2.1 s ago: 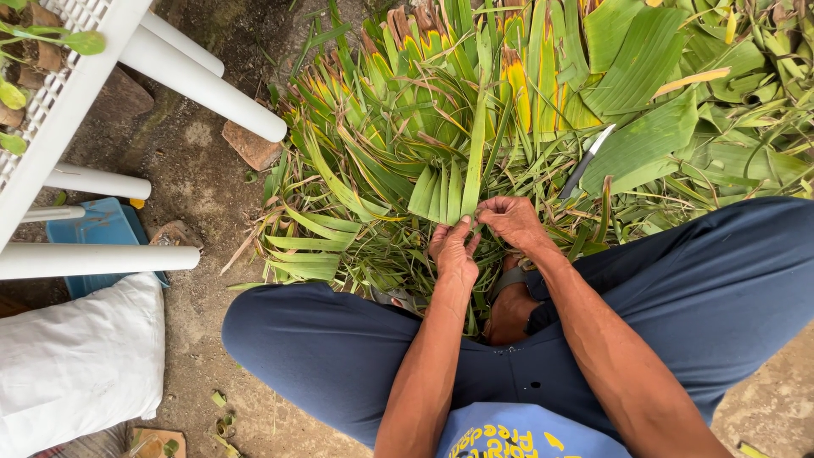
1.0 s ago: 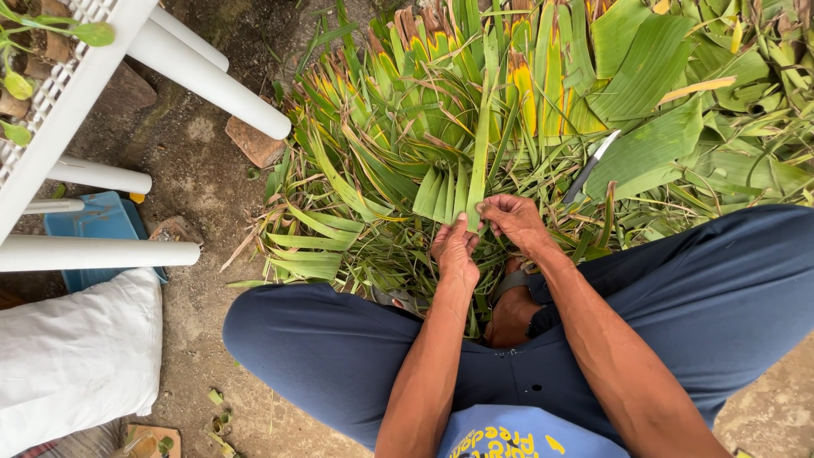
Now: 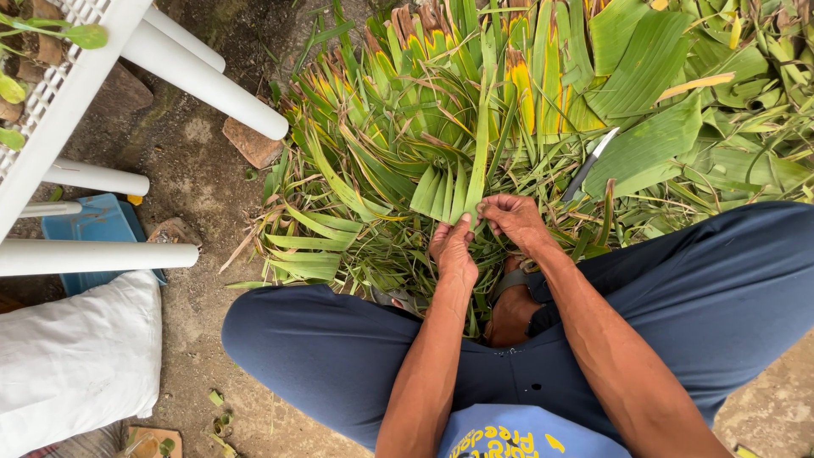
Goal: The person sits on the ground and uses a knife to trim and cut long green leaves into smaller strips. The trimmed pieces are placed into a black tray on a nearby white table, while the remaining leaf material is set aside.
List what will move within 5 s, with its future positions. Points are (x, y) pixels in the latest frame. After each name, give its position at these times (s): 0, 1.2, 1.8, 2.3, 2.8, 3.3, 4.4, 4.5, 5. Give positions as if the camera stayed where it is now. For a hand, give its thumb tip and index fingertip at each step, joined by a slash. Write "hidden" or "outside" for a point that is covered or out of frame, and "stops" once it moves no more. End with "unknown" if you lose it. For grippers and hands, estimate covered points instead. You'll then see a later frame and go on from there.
bunch of green leaf strips: hidden (494, 172) (507, 175) (550, 147) (515, 148) (544, 165) (546, 164) (545, 162) (514, 170)
left hand: (469, 217)/(460, 216) (454, 210)/(462, 207) (468, 211)/(490, 217) (471, 211)/(493, 212) (449, 209)/(463, 208) (457, 197)/(469, 196) (441, 217)/(472, 223) (444, 223)/(457, 220) (455, 214)/(456, 215)
right hand: (476, 207)/(477, 207) (487, 173)/(492, 177) (501, 163)/(508, 171) (530, 157)/(540, 152) (485, 190)/(490, 189) (517, 171)/(524, 172) (521, 165)/(500, 173) (521, 169)/(502, 180) (484, 215)/(488, 216)

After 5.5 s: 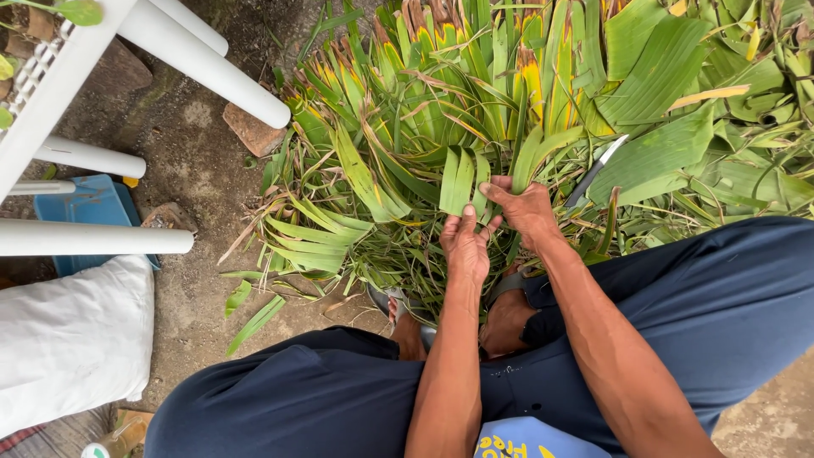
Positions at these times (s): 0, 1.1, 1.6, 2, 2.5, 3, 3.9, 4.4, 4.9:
split green banana leaf piece: (464, 182) (464, 183) (463, 181) (469, 188) (473, 187) (458, 186) (495, 172) stops
bunch of green leaf strips: (529, 159) (537, 160) (552, 158) (578, 136) (548, 162) (537, 177) (540, 164) (531, 163) (536, 159)
left hand: (469, 209)/(467, 202) (455, 210)/(466, 213) (466, 198)/(479, 196) (468, 208)/(480, 207) (476, 204)/(485, 202) (470, 199)/(476, 196) (474, 201)/(477, 200) (466, 194)/(473, 198) (479, 195)/(479, 197)
right hand: (478, 190)/(488, 183) (486, 185)/(488, 191) (501, 171)/(511, 174) (552, 139)/(554, 153) (520, 171)/(519, 173) (509, 182)/(504, 181) (497, 190)/(499, 186) (489, 197)/(495, 193) (495, 188)/(502, 190)

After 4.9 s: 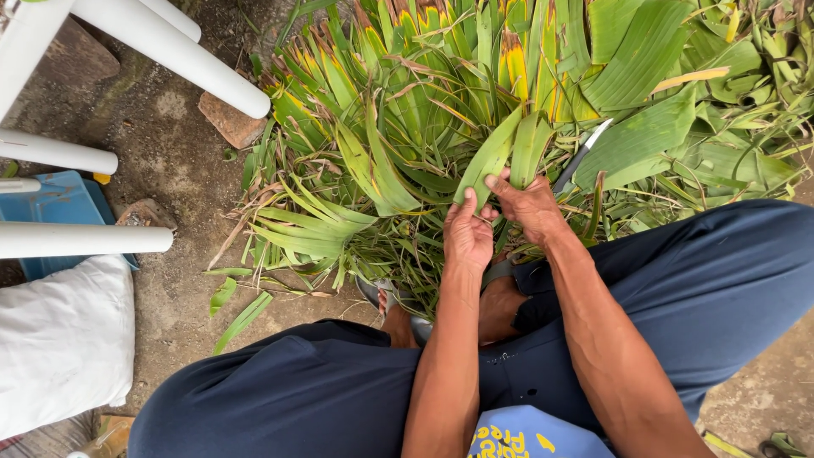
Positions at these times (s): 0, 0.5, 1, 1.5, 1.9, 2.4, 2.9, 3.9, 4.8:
left hand: (471, 188)/(471, 190) (449, 194)/(456, 196) (454, 192)/(463, 195) (483, 196)/(474, 198) (473, 192)/(471, 196) (479, 206)/(475, 207) (472, 192)/(469, 186) (467, 188)/(469, 184) (480, 201)/(474, 201)
right hand: (488, 181)/(495, 183) (499, 171)/(497, 168) (484, 193)/(484, 188) (484, 190)/(486, 186) (486, 191)/(485, 188) (499, 185)/(502, 196) (484, 192)/(492, 198) (489, 194)/(495, 187) (489, 202)/(493, 200)

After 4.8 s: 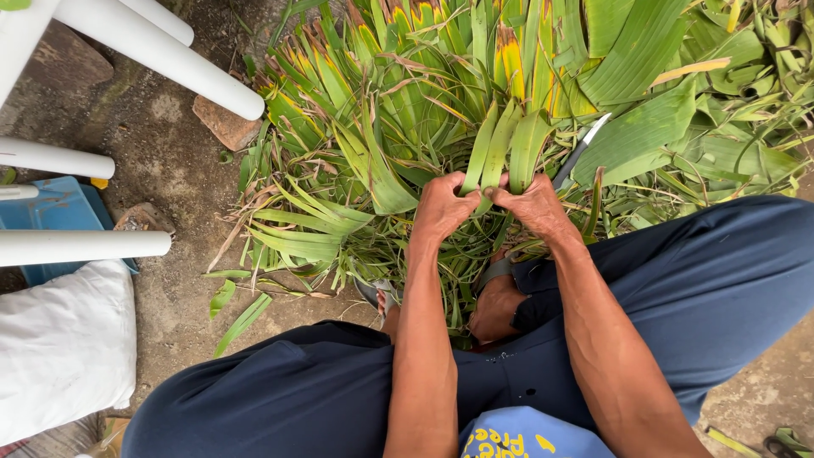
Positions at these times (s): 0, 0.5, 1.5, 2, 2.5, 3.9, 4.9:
split green banana leaf piece: (488, 153) (489, 148) (458, 155) (425, 147) (439, 153) (467, 146) (461, 156)
bunch of green leaf strips: (527, 150) (524, 150) (545, 141) (730, 122) (498, 151) (554, 139) (549, 131)
left hand: (482, 195)/(476, 196) (480, 194)/(470, 198) (453, 194)/(451, 185) (433, 193)/(427, 187) (429, 175)/(419, 172) (477, 173)/(475, 174) (491, 204)/(478, 188)
right hand: (491, 197)/(496, 194) (488, 199)/(491, 193) (524, 162)/(514, 143) (766, 86)/(771, 102) (469, 194)/(472, 192) (503, 153)/(507, 154) (511, 143)/(511, 154)

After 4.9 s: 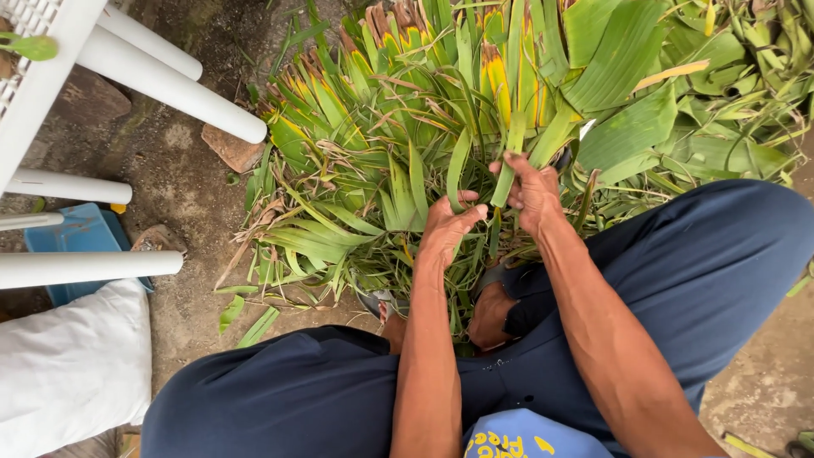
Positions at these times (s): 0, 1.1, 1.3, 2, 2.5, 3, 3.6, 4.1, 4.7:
split green banana leaf piece: (458, 168) (477, 166) hidden hidden hidden hidden hidden hidden hidden
bunch of green leaf strips: (539, 140) (522, 142) (553, 134) (636, 94) (556, 119) (594, 138) (542, 191) (495, 213) (540, 203)
pointed split green leaf piece: (406, 193) (406, 193) (406, 193) (406, 193) (406, 193) (406, 193) (406, 193) (420, 216) (414, 210)
left hand: (489, 213)/(476, 198) (484, 215)/(474, 200) (480, 210)/(472, 193) (501, 214)/(486, 195) (549, 246)/(556, 253) (539, 226)/(550, 233) (427, 210)/(441, 205) (432, 247)/(438, 248) (415, 224)/(415, 233)
right hand: (503, 153)/(504, 164) (488, 172)/(491, 177) (517, 151)/(524, 161) (601, 96)/(609, 103) (531, 123)/(528, 126) (587, 122)/(579, 134) (515, 184)/(511, 219) (467, 268)/(491, 278) (494, 231)/(502, 246)

